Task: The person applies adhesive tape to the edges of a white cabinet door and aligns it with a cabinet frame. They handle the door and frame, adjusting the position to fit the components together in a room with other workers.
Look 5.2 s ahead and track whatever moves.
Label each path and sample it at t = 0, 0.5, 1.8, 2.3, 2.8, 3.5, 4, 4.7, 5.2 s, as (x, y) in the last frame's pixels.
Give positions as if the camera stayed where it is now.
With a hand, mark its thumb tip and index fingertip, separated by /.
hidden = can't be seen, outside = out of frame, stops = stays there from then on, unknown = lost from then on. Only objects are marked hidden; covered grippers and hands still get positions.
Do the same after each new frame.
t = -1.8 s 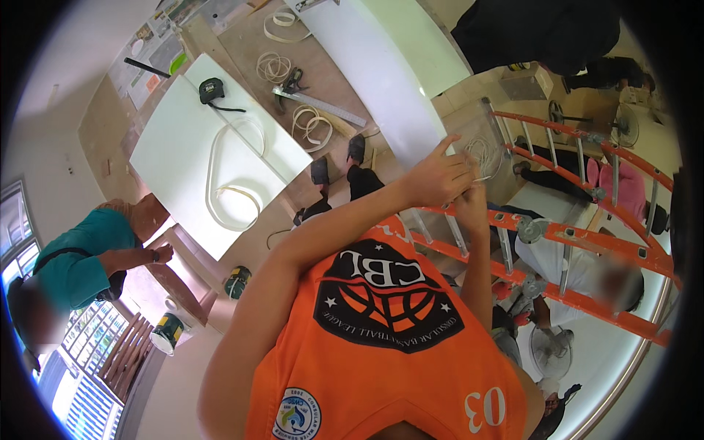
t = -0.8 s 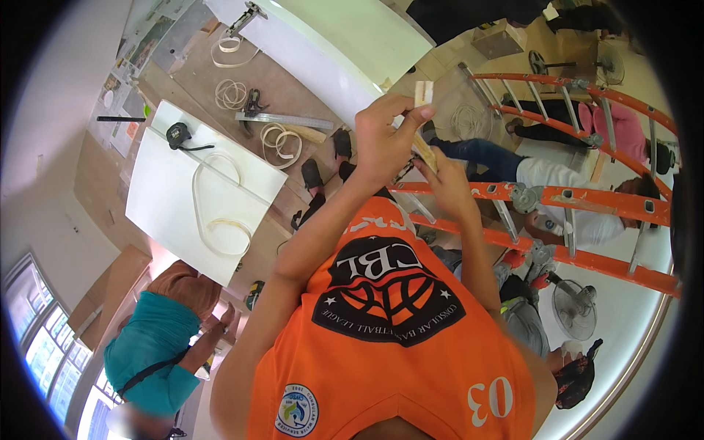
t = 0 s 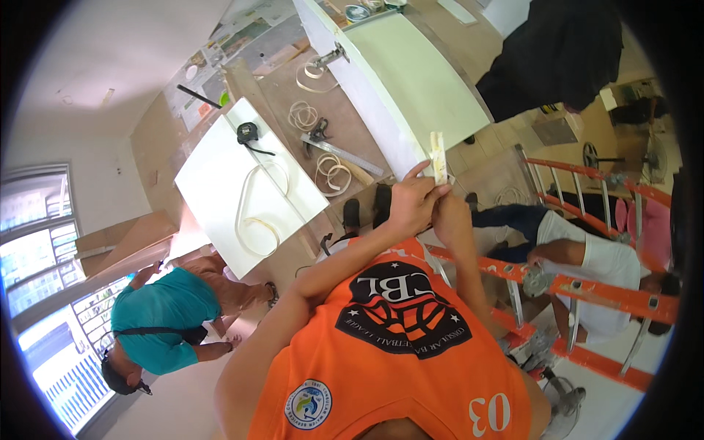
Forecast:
white cabinet door with hinges: (368, 104) (378, 120) (367, 100) (366, 96) (375, 106) (375, 126) (348, 90) (357, 98) (381, 129)
cream edge banding strip: (439, 159) (409, 124) (398, 92) (394, 93) (350, 55) (352, 65) (355, 56) outside (278, 28)
left hand: (446, 187)/(437, 194) (418, 143)/(420, 146) (411, 135)/(413, 126) (406, 125)/(403, 132) (354, 72)/(364, 79) (377, 102)/(372, 84) (358, 85)/(358, 81) outside (300, 49)/(292, 40)
right hand: (433, 199)/(439, 189) (418, 199)/(430, 195) (404, 145)/(412, 141) (402, 149)/(415, 141) (395, 156)/(411, 146) (390, 149)/(406, 130) (363, 117)/(369, 102) (348, 114)/(355, 106) (352, 108)/(361, 101)

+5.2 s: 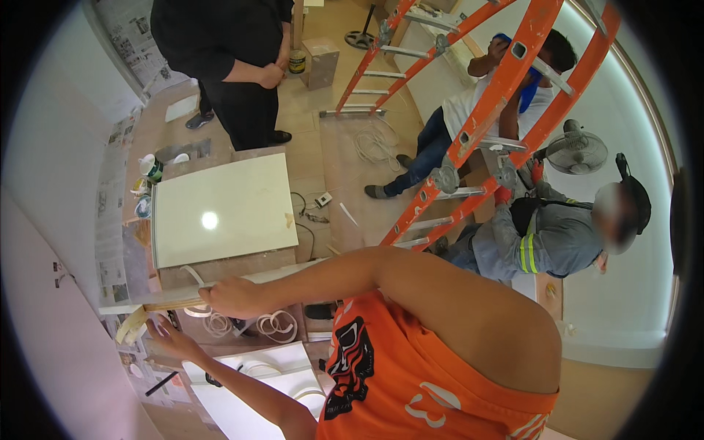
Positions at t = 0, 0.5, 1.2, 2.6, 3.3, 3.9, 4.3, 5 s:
white cabinet door with hinges: (248, 286) (230, 274) (228, 293) (249, 291) (250, 287) (231, 291) (210, 297) (202, 296)
cream edge banding strip: (132, 323) (120, 284) (113, 276) (143, 285) (153, 272) (156, 288) (127, 343) (114, 313)
left hand: (156, 317)/(145, 315) (149, 270)/(139, 276) (143, 273)/(139, 268) (177, 277)/(181, 273) (191, 268)/(184, 269) (184, 281)/(185, 281) (133, 328)/(148, 316) (80, 327)/(98, 325)
right hand: (221, 304)/(217, 293) (213, 274)/(201, 255) (219, 282)/(180, 282) (293, 277)/(256, 260) (232, 286)/(207, 261) (251, 287)/(210, 273) (251, 295)/(208, 286) (249, 292)/(208, 283)

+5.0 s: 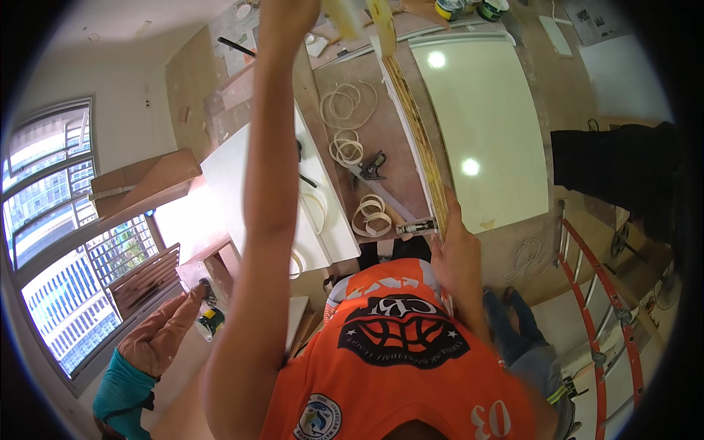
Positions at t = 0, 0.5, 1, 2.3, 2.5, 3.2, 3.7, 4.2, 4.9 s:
white cabinet door with hinges: (424, 165) (419, 163) (418, 162) (429, 192) (436, 212) (448, 199) (396, 213) (403, 241) (417, 247)
cream edge banding strip: (357, 16) (350, 3) outside hidden hidden hidden hidden hidden hidden
left hand: outside (395, 68)/(372, 40) (360, 13)/(364, 26) (387, 197)/(391, 192) (422, 209)/(424, 206) (386, 240)/(390, 208) (365, 203)/(358, 172) (389, 201)/(387, 180) (425, 182)/(413, 147)
right hand: (440, 238)/(448, 185) (438, 232)/(446, 184) (435, 235)/(443, 186) (447, 250)/(462, 228) (461, 248)/(471, 233) (531, 75)/(519, 68) (431, 103)/(428, 101) (475, 200)/(474, 181) (411, 345)/(434, 313)

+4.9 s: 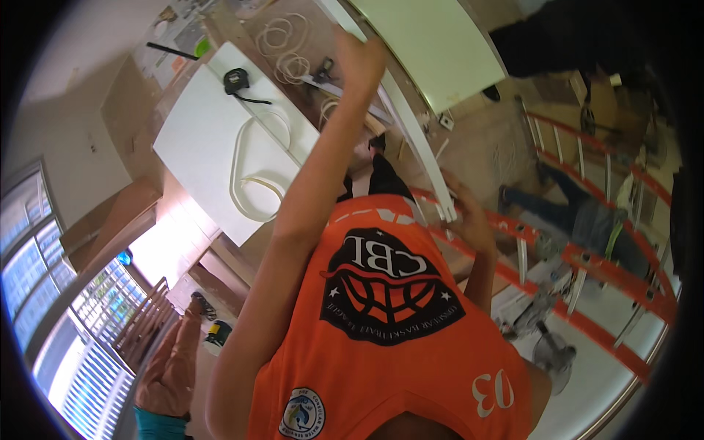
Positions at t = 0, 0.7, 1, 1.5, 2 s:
white cabinet door with hinges: (394, 104) (425, 120) (422, 120) (415, 109) (378, 54)
left hand: (377, 44)/(355, 24) (400, 19)/outside (405, 17)/outside (401, 26)/outside (405, 37)/outside
right hand: (436, 230)/(444, 178) (478, 210)/(484, 193) (478, 205)/(486, 191) (478, 206)/(485, 193) (471, 203)/(475, 192)

